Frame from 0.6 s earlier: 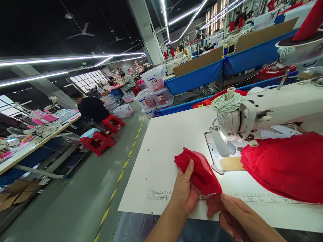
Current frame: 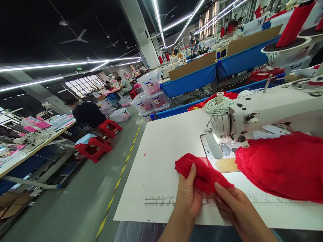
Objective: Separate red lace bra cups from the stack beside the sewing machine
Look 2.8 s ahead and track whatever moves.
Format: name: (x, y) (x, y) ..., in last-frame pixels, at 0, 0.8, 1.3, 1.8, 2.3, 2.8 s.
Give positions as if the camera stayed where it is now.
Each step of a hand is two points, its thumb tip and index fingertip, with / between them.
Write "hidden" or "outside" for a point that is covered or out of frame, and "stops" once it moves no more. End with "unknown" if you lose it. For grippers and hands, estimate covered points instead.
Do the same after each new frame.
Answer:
red lace bra cup: (202, 174) (217, 192) (212, 201) (212, 188) (200, 170) (201, 165)
left hand: (195, 162)/(197, 161) (219, 215)/(204, 193) (208, 180)/(212, 182) (208, 166)/(211, 167) (184, 155)/(192, 156) (185, 159)/(195, 157)
right hand: (216, 180)/(222, 200) (227, 180)/(232, 209) (225, 169)/(214, 177) (227, 165)/(216, 162) (231, 180)/(222, 180) (221, 171)/(224, 179)

